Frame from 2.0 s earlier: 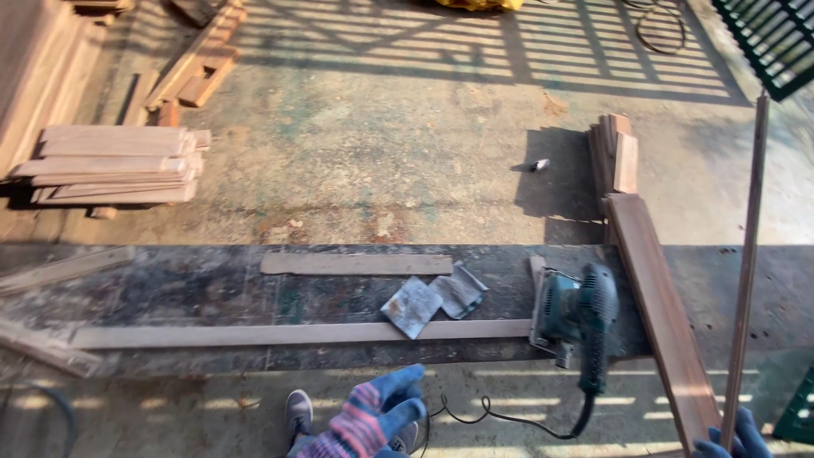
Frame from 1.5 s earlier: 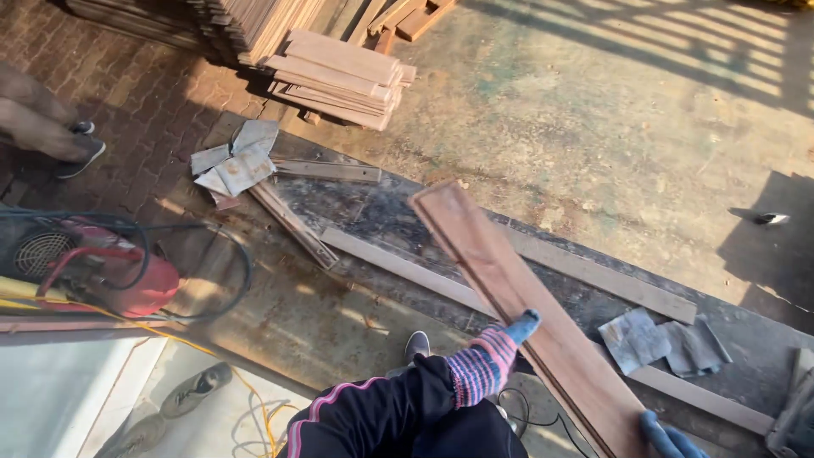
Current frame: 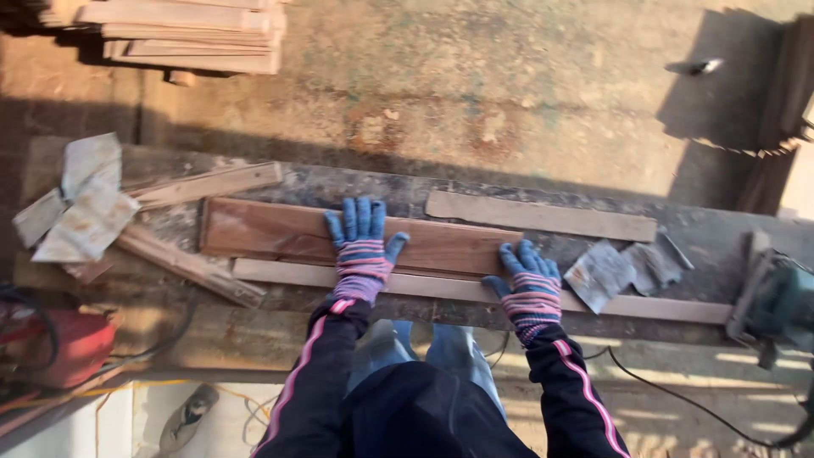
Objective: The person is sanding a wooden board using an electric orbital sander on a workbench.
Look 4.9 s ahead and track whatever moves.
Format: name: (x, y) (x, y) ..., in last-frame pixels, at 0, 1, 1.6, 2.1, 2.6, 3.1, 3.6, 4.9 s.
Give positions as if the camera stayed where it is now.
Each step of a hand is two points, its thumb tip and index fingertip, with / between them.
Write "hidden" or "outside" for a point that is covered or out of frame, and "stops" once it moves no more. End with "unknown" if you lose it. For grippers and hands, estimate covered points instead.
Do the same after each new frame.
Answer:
teal electric orbital sander: (778, 305) (772, 295) (632, 271) (532, 249) (525, 250) (500, 245) (470, 243) (383, 229)
left hand: (404, 239)/(377, 201) (449, 269)/(414, 237) (714, 360)/(696, 336) (621, 283)/(623, 287) (608, 264)/(610, 264) (585, 257)/(588, 262) (543, 259)/(552, 258) (444, 237)/(442, 215)
right hand: (486, 286)/(507, 248) (681, 285)/(674, 287) (609, 253)/(612, 245) (603, 268)/(610, 253) (600, 274)/(603, 252) (553, 264)/(555, 238) (514, 273)/(512, 242) (437, 257)/(449, 243)

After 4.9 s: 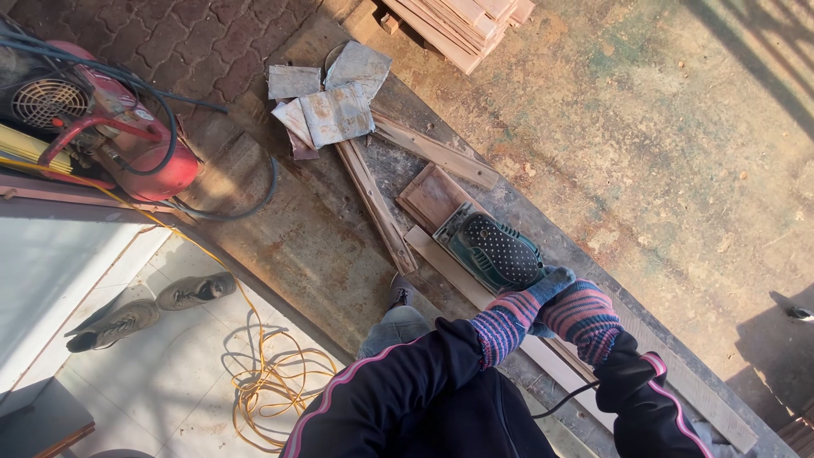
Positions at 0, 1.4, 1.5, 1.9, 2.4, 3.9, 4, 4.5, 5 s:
teal electric orbital sander: (496, 249) (415, 196) (443, 219) (602, 338) (632, 362) (583, 333) (581, 325) (557, 297) (535, 266)
left hand: (572, 297)/(566, 274) (467, 242)/(479, 233) (484, 281)/(495, 265) (680, 390)/(676, 381) (732, 426)/(719, 430) (660, 389)/(662, 376) (645, 378)/(648, 365) (614, 331)/(616, 316) (583, 295)/(582, 282)
right hand: (535, 305)/(547, 300) (450, 249)/(457, 238) (473, 279)/(482, 260) (643, 416)/(642, 380) (680, 431)/(683, 391) (622, 395)/(617, 361) (622, 388)/(618, 359) (593, 355)/(594, 330) (569, 321)/(570, 300)

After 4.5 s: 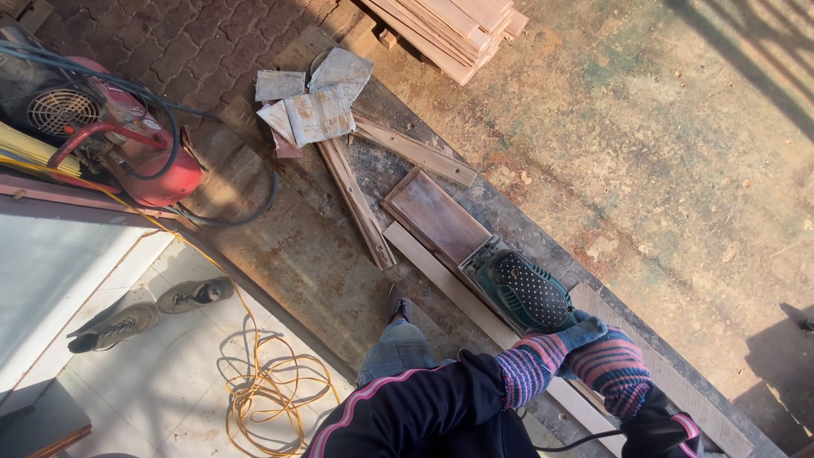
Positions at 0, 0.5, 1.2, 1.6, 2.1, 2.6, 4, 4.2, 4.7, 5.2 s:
teal electric orbital sander: (521, 289) (500, 258) (442, 219) (393, 191) (417, 194) (624, 361) (619, 397) (615, 388) (600, 368) (571, 331)
left hand: (574, 321)/(580, 309) (545, 286)/(548, 274) (509, 249)/(507, 243) (434, 227)/(444, 222) (445, 233)/(464, 217) (721, 441)/(717, 425) (656, 417)/(627, 380) (645, 403)/(621, 368) (633, 375)/(602, 344) (601, 329)/(571, 303)
right hand: (553, 346)/(558, 322) (528, 310)/(532, 291) (468, 266)/(479, 252) (411, 234)/(418, 224) (441, 256)/(442, 239) (673, 438)/(664, 396) (637, 457)/(646, 420) (632, 445)/(645, 409) (612, 421)/(621, 384) (575, 369)/(582, 334)

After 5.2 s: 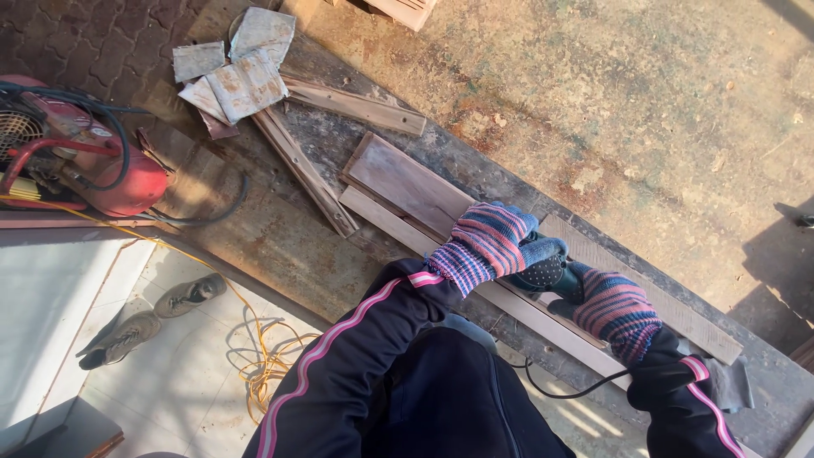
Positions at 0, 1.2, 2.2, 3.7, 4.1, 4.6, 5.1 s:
teal electric orbital sander: (530, 261) (423, 216) (349, 165) (613, 312) (605, 316) (589, 307) (563, 296)
left hand: (553, 251)/(526, 233) (433, 196)/(414, 190) (353, 131)/(346, 125) (646, 302)/(604, 291) (644, 302)/(600, 288) (623, 291)/(580, 288) (599, 280)/(563, 270)
right hand: (540, 298)/(546, 262) (446, 260)/(453, 229) (387, 207)/(393, 197) (630, 357)/(622, 321) (616, 355)/(608, 318) (604, 350)/(598, 313) (585, 341)/(577, 308)

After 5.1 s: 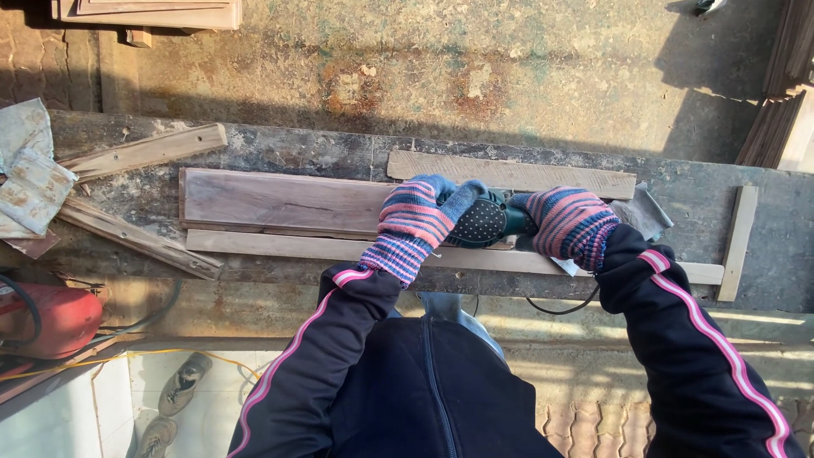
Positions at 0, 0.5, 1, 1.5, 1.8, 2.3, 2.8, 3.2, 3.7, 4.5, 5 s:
teal electric orbital sander: (477, 218) (483, 229) (434, 225) (401, 221) (387, 218) (353, 217) (315, 212) (287, 213) (259, 208) (285, 229) (536, 230)
left hand: (477, 192)/(453, 197) (486, 203)/(457, 207) (431, 195)/(407, 200) (391, 183)/(375, 191) (373, 182)/(363, 189) (337, 178)/(330, 187) (295, 170)/(294, 183) (264, 171)/(266, 183) (240, 174)/(240, 176) (257, 192)/(242, 202) (531, 197)/(507, 204)
right hand: (526, 247)/(509, 219) (487, 242)/(477, 214) (471, 257)/(470, 224) (445, 250)/(447, 219) (432, 247)/(436, 218) (400, 245)/(401, 216) (364, 237)/(368, 214) (344, 233)/(349, 217) (305, 221)/(301, 211) (363, 260)/(351, 243) unknown

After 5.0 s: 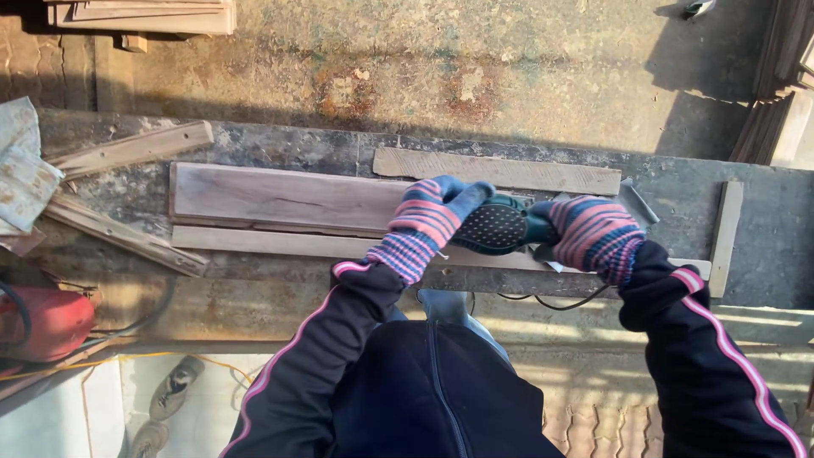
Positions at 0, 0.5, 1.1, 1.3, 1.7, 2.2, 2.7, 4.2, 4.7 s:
teal electric orbital sander: (495, 224) (523, 221) (505, 219) (494, 221) (469, 222) (436, 220) (407, 215) (276, 201) (227, 197)
left hand: (487, 190)/(467, 198) (522, 186)/(495, 198) (500, 184)/(474, 196) (488, 184)/(462, 197) (461, 186)/(439, 199) (426, 182)/(407, 196) (394, 176)/(382, 188) (246, 152)/(250, 176) (196, 144)/(201, 169)

